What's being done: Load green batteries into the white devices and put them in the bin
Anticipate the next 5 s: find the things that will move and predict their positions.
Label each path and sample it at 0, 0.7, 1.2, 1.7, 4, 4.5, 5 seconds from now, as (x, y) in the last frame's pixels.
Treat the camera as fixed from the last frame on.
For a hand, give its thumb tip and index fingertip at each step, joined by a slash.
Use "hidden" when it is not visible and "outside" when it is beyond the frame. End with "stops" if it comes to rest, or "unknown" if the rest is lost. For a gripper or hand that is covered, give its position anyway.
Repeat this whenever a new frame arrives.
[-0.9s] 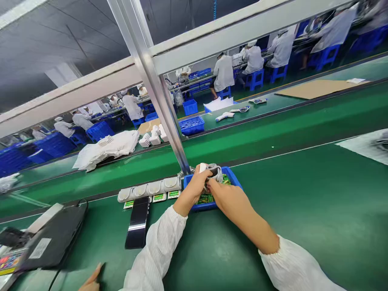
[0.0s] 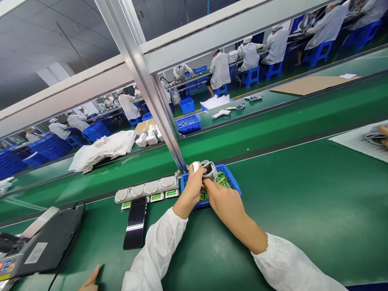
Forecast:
yellow-handled screwdriver: hidden hidden hidden hidden hidden (238, 154) (231, 162)
left hand: (207, 169)/(202, 164) (197, 168)/(193, 159) (202, 167)/(201, 161) (200, 166)/(193, 155) (280, 253)/(270, 240) (198, 178)/(200, 174) (206, 178)/(208, 171)

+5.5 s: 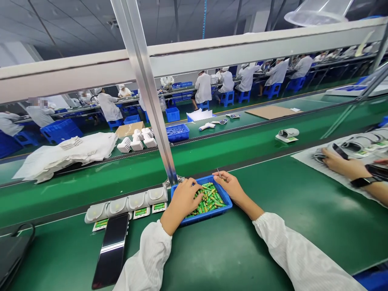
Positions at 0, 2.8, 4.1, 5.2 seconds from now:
white device with grey cuff: (287, 135) (191, 178) (189, 182) (192, 181)
left hand: (202, 194)/(203, 189) (181, 173)/(182, 163) (185, 172)/(183, 172) (185, 171)/(185, 171)
right hand: (214, 177)/(213, 176) (194, 182)/(202, 171) (198, 199)/(187, 193) (199, 198)/(189, 192)

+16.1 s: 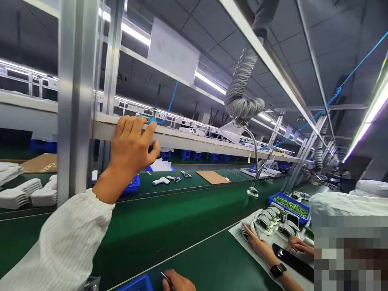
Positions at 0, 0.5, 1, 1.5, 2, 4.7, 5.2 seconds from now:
yellow-handled screwdriver: hidden hidden hidden hidden (170, 289) outside outside
left hand: (155, 142)/(157, 125) (156, 139)/(158, 124) outside outside unknown

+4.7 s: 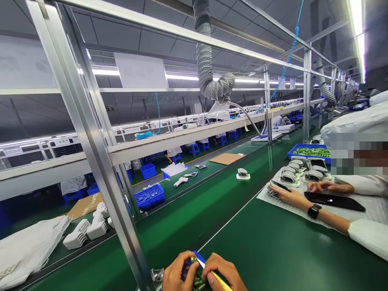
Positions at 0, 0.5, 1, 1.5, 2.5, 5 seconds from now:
white device with grey cuff: (243, 174) (243, 174) (243, 174) (243, 174) (243, 174) (202, 214)
yellow-handled screwdriver: (217, 279) (224, 279) (219, 279) (219, 282) (218, 284) (223, 238)
right hand: (208, 273)/(204, 279) (210, 269)/(204, 274) (209, 273)/(202, 272) (208, 275)/(201, 276) (207, 278)/(199, 277) (222, 228)/(211, 236)

